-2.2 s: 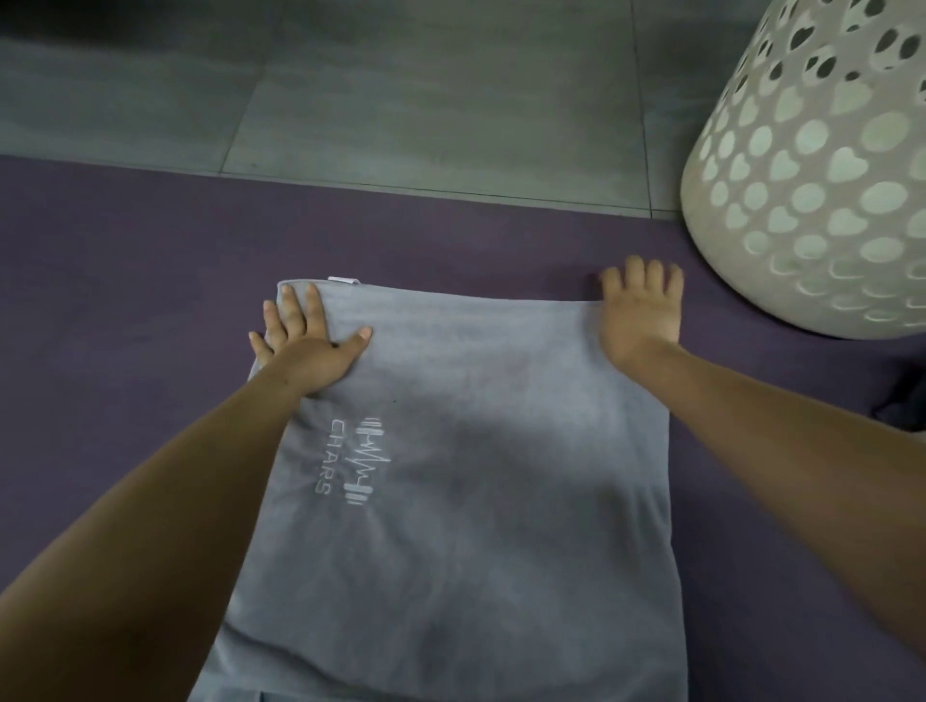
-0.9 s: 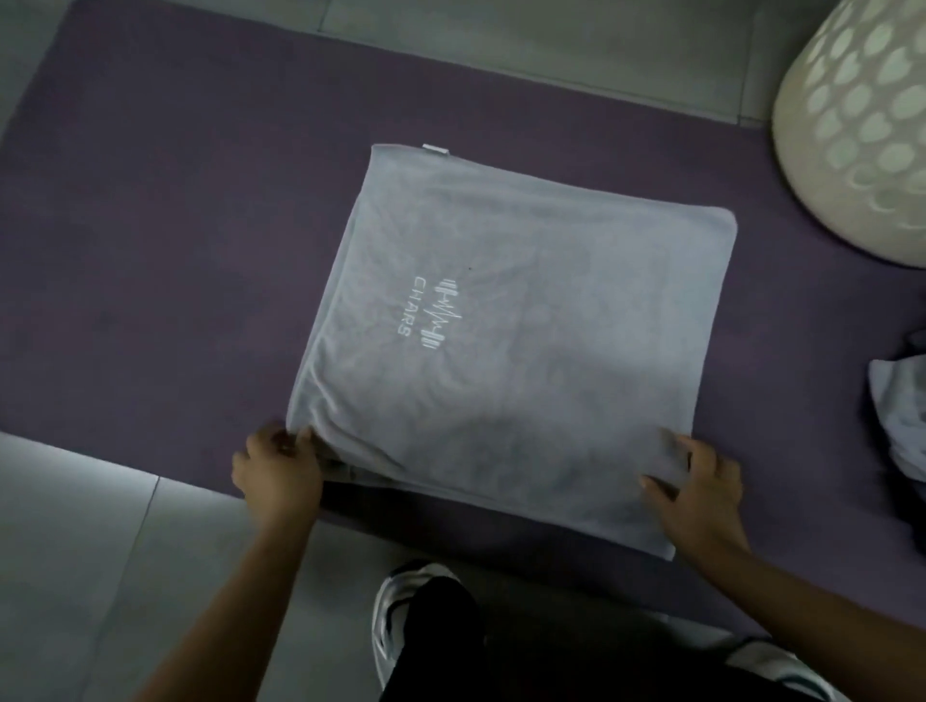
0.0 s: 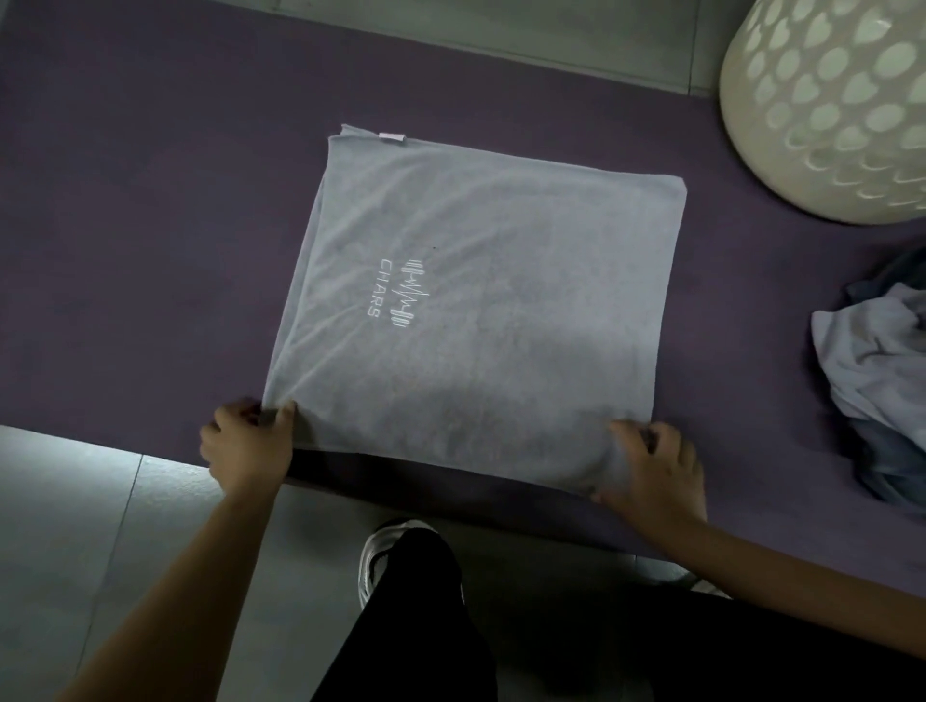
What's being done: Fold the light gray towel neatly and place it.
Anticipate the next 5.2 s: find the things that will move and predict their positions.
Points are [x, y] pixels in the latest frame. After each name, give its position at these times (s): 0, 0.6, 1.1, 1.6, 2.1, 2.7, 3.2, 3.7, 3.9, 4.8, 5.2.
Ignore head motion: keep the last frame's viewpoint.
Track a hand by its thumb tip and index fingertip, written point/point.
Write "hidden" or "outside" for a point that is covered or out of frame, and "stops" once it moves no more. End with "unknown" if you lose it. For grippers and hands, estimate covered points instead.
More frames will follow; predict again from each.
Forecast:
light gray towel with logo: [480, 307] [548, 300] [571, 325] [568, 323] [573, 324] [582, 324] [574, 325] stops
left hand: [290, 407]/[253, 411] [551, 403]/[543, 375] [563, 429]/[565, 409] [531, 437]/[510, 383] [538, 410]/[523, 347] [567, 310]/[552, 257] [535, 173]/[519, 133] [501, 148]/[485, 154] [599, 236]/[587, 213] [600, 238]/[582, 166] [555, 377]/[551, 325]
right hand: [589, 497]/[613, 426] [617, 379]/[591, 379] [603, 443]/[615, 425] [629, 437]/[647, 443] [641, 321]/[644, 326] [651, 247]/[649, 262] [663, 188]/[659, 197] [668, 175]/[667, 180] [665, 175]/[663, 176] [656, 212]/[687, 174] [598, 368]/[606, 318]

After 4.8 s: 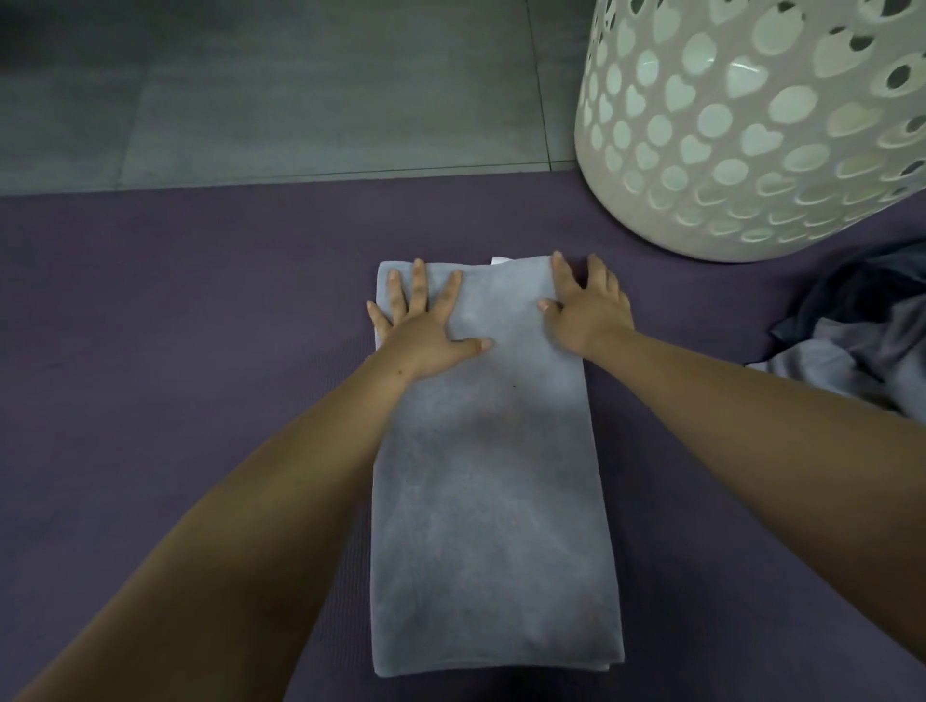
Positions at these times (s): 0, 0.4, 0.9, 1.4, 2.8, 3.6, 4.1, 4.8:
light gray towel with logo: [488, 441] [488, 441] [488, 441] [488, 441] [479, 383] [514, 535] [511, 486] [507, 488]
left hand: [490, 343]/[454, 270] [477, 515]/[462, 451] [462, 586]/[444, 516] [411, 617]/[397, 565] [414, 437]/[399, 460] [425, 558]/[416, 596] [386, 410]/[392, 435] [423, 523]/[414, 548]
right hand: [545, 298]/[567, 251] [523, 492]/[520, 428] [542, 605]/[556, 502] [570, 613]/[566, 520] [542, 430]/[573, 416] [599, 538]/[619, 540] [575, 381]/[586, 388] [595, 493]/[613, 502]

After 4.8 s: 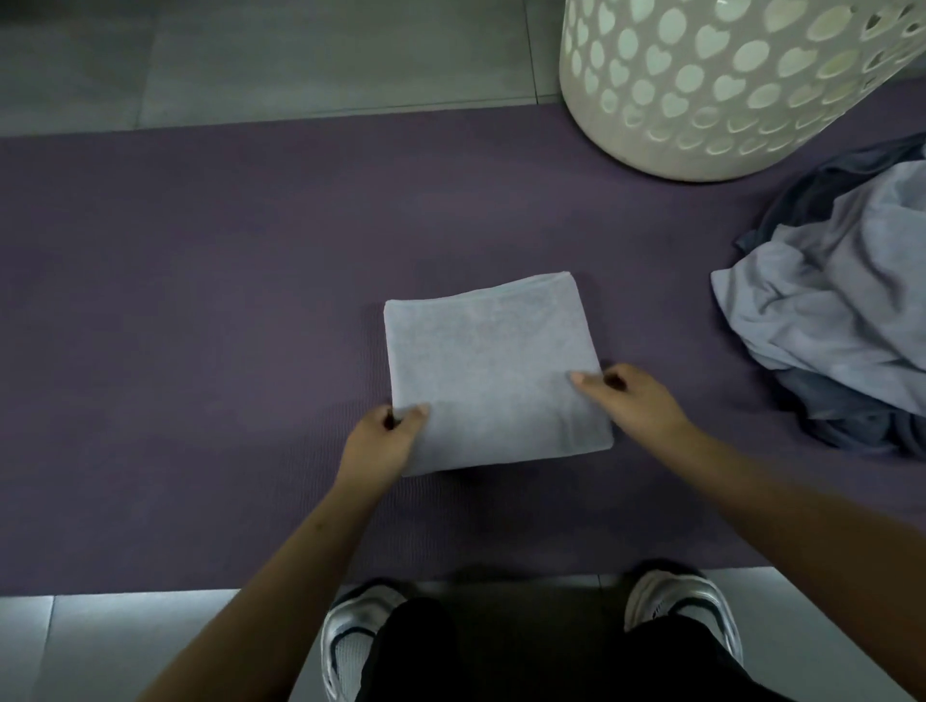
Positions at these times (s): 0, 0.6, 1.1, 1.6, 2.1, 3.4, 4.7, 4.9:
left hand: [422, 403]/[415, 427] [413, 415]/[398, 427] [507, 440]/[495, 385] [490, 362]/[468, 305] [467, 348]/[421, 300] [498, 455]/[496, 405] [443, 419]/[450, 398] [423, 395]/[433, 380]
right hand: [572, 374]/[589, 388] [592, 386]/[616, 409] [524, 415]/[522, 371] [508, 347]/[506, 298] [523, 343]/[528, 289] [523, 420]/[517, 412] [572, 409]/[560, 376] [561, 363]/[556, 347]

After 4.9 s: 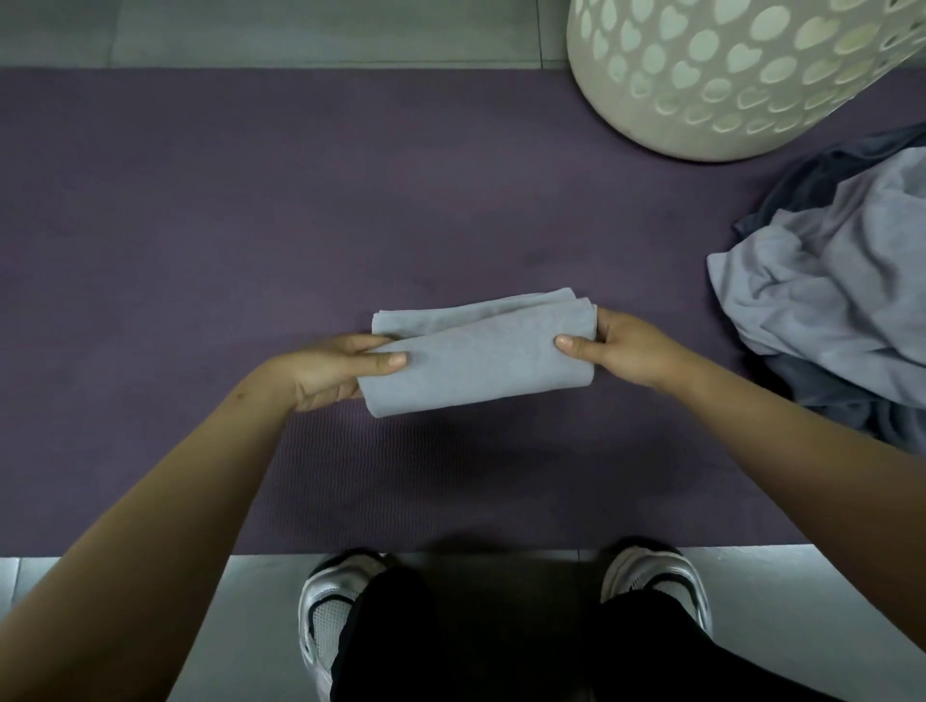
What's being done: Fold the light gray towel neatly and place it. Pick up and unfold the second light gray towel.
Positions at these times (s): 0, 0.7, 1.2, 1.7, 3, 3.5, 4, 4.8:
light gray towel with logo: [482, 355] [479, 343] [481, 339] [473, 344] [472, 153] [475, 82] [474, 96] [474, 96]
second light gray towel: [832, 275] [832, 275] [832, 275] [832, 275] [832, 275] [832, 275] [832, 275] outside
left hand: [411, 364]/[422, 352] [393, 323]/[374, 337] [396, 318]/[351, 298] [519, 356]/[520, 300] [403, 168]/[379, 156] [391, 107]/[376, 49] [431, 115]/[407, 74] [654, 253]/[649, 201]
right hand: [553, 339]/[549, 323] [554, 302]/[570, 312] [555, 301]/[567, 317] [528, 326]/[527, 282] [552, 142]/[567, 149] [545, 96]/[557, 61] [553, 116]/[564, 68] [851, 281]/[861, 257]

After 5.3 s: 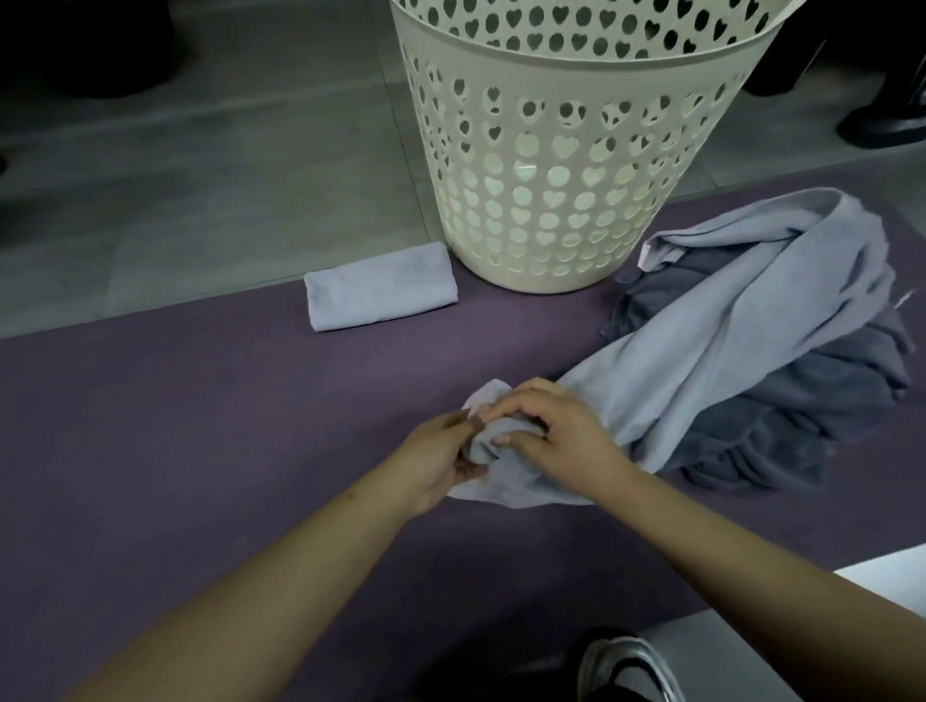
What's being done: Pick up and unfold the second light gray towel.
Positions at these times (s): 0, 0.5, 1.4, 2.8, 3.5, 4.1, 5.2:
second light gray towel: [694, 347] [584, 366] [572, 415] [529, 416] [513, 390] [499, 419] [387, 452]
left hand: [482, 408]/[506, 421] [296, 457]/[306, 456] [393, 438]/[388, 456] [368, 394]/[401, 421] [240, 362]/[261, 375] [304, 474]/[283, 494] [256, 551]/[258, 574]
right hand: [493, 433]/[484, 419] [493, 420]/[501, 376] [434, 438]/[423, 414] [403, 347]/[417, 372] [369, 330]/[389, 375] [353, 483]/[371, 530] [299, 361]/[312, 360]

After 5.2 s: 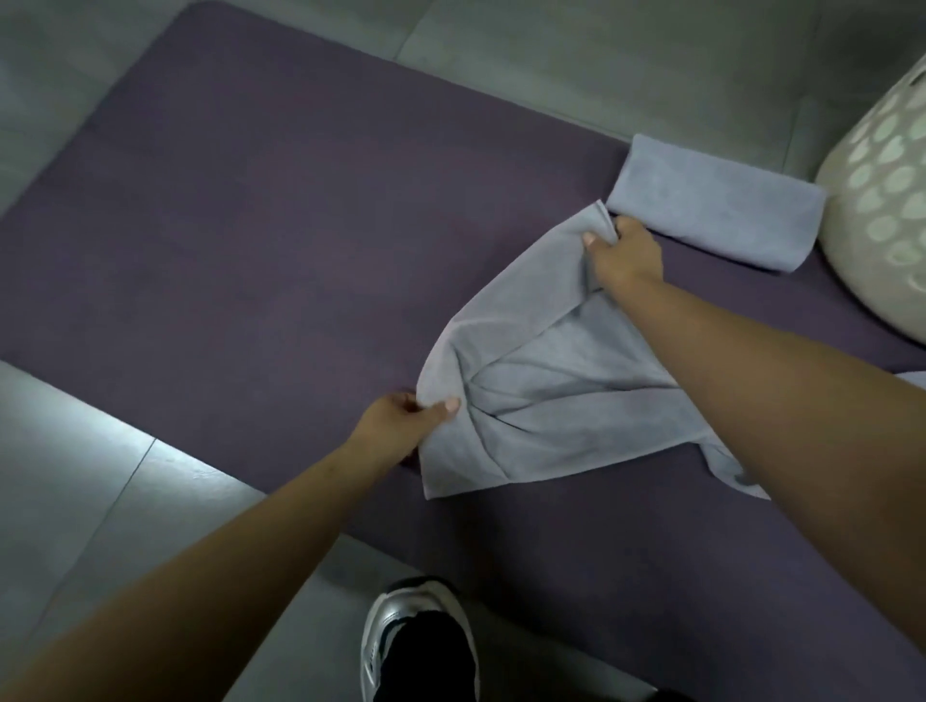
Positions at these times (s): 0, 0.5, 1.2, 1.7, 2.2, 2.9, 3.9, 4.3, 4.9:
second light gray towel: [608, 384] [634, 371] [596, 352] [501, 357] [489, 364] [598, 392] [603, 419] [613, 413] [601, 413]
left hand: [455, 394]/[439, 412] [385, 386]/[395, 382] [285, 371]/[298, 381] [253, 412]/[266, 418] [342, 422]/[332, 389] [578, 434]/[580, 389] [604, 528]/[591, 511] [636, 568]/[630, 557] [578, 455]/[560, 389]
right hand: [589, 232]/[597, 239] [640, 176]/[644, 208] [642, 144]/[625, 166] [509, 173]/[496, 175] [476, 311]/[463, 273] [652, 379]/[679, 401] [661, 378]/[667, 401] [713, 321]/[717, 339] [638, 338]/[646, 368]

